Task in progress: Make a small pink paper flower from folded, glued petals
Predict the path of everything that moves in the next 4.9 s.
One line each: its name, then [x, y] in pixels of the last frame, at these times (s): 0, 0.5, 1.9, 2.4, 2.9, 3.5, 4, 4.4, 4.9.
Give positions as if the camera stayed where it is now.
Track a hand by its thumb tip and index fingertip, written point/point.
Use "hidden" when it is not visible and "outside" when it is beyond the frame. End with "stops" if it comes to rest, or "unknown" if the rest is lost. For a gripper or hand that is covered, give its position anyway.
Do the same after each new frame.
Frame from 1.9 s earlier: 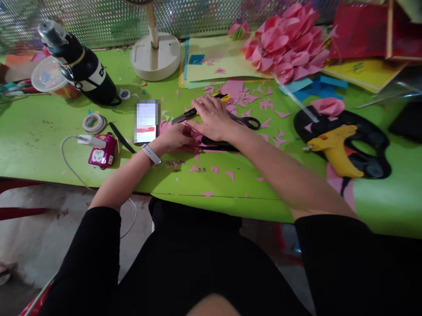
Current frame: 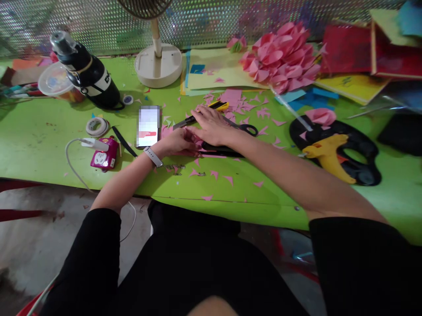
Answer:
black stapler: [220, 148] [220, 149] [233, 137] [231, 140] [220, 142] [226, 134] [255, 93] [265, 96] [265, 96]
small pink folded paper flower: [197, 142] [197, 143] hidden hidden [197, 141] [197, 138] [196, 132] [207, 131] [210, 135]
left hand: [200, 150]/[198, 146] [200, 150]/[198, 146] [236, 132]/[235, 133] [234, 133]/[231, 132] [199, 137]/[198, 137] [198, 142]/[198, 136] [196, 135]/[198, 130] [201, 134]/[203, 127] [207, 138]/[208, 127]

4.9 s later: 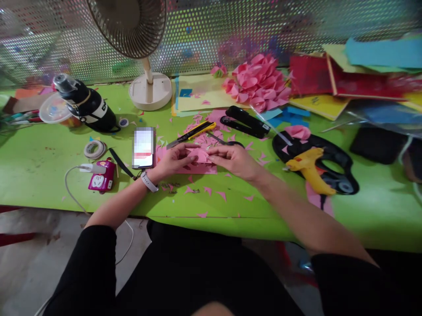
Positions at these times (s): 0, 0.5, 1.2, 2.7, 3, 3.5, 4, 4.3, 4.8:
small pink folded paper flower: [201, 155] [202, 156] [202, 163] [201, 164] [202, 168] [204, 167] [200, 168] [201, 171] [201, 156]
left hand: [198, 159]/[199, 148] [198, 159]/[200, 149] [200, 165]/[204, 152] [199, 164]/[203, 154] [202, 168]/[207, 159] [202, 176]/[209, 159] [202, 176]/[205, 156] [199, 174]/[204, 156] [195, 159]/[198, 146]
right hand: [207, 160]/[201, 156] [206, 160]/[201, 157] [200, 171]/[195, 164] [203, 171]/[196, 165] [203, 173]/[197, 167] [204, 171]/[195, 166] [202, 172]/[199, 169] [203, 173]/[206, 175] [200, 167]/[198, 166]

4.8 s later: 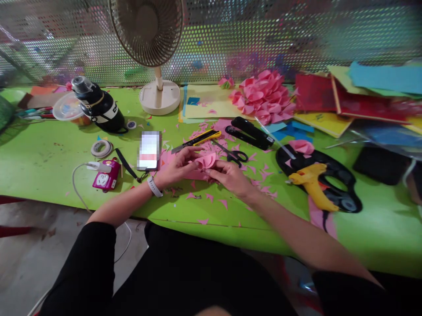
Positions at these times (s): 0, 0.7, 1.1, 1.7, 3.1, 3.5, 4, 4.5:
left hand: [201, 165]/[204, 152] [201, 166]/[204, 163] [201, 166]/[204, 163] [202, 167]/[204, 164] [201, 164]/[202, 159] [203, 166]/[202, 159] [204, 169]/[202, 165] [199, 160]/[201, 156]
right hand: [204, 173]/[203, 171] [210, 168]/[209, 160] [210, 169]/[208, 162] [210, 169]/[207, 163] [209, 168]/[208, 163] [209, 168]/[204, 164] [206, 174]/[197, 167] [221, 160]/[213, 152]

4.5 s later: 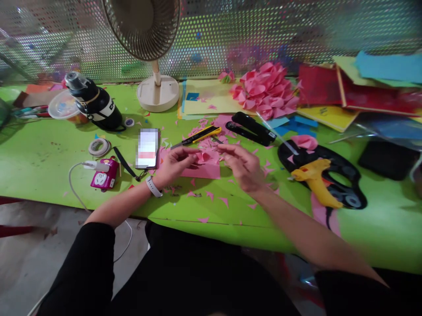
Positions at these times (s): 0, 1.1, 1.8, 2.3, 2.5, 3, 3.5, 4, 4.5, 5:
small pink folded paper flower: [204, 157] [210, 157] [207, 160] [204, 156] [204, 156] [204, 157] [204, 159] [205, 162] [209, 159] [224, 144]
left hand: [198, 158]/[200, 153] [197, 158]/[203, 146] [197, 160]/[202, 152] [197, 156]/[198, 152] [197, 156]/[198, 152] [196, 157]/[198, 153] [196, 159]/[202, 151] [195, 162]/[203, 157] [199, 160]/[207, 159] [216, 145]/[217, 151]
right hand: [221, 157]/[213, 149] [215, 157]/[214, 152] [213, 158]/[212, 154] [219, 156]/[211, 151] [217, 158]/[212, 152] [217, 158]/[213, 152] [212, 164]/[204, 154] [211, 164]/[202, 158] [213, 159]/[204, 157] [223, 148]/[216, 146]

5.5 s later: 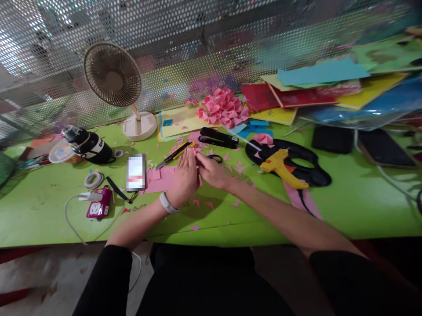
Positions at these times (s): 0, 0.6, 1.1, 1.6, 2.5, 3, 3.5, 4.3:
small pink folded paper flower: [197, 154] [195, 156] [193, 154] [194, 156] [197, 155] [196, 154] [189, 155] [187, 161]
left hand: [193, 171]/[196, 149] [195, 162]/[203, 154] [188, 156]/[191, 151] [189, 158]/[193, 152] [192, 157]/[194, 154] [190, 156]/[189, 158] [182, 155]/[182, 156] [180, 155]/[180, 155]
right hand: [196, 167]/[185, 157] [195, 156]/[193, 160] [196, 156]/[195, 156] [195, 156]/[196, 153] [199, 157]/[199, 150] [199, 156]/[198, 153] [220, 157]/[220, 159] [202, 165]/[202, 166]

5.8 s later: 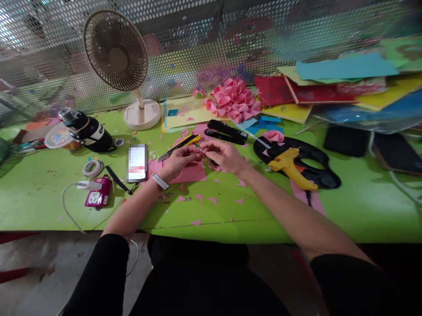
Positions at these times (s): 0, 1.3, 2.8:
left hand: [202, 156]/[199, 154] [186, 156]/[186, 158] [191, 165]/[187, 166]
right hand: [205, 153]/[200, 150] [210, 165]/[210, 166] [288, 173]/[297, 167]

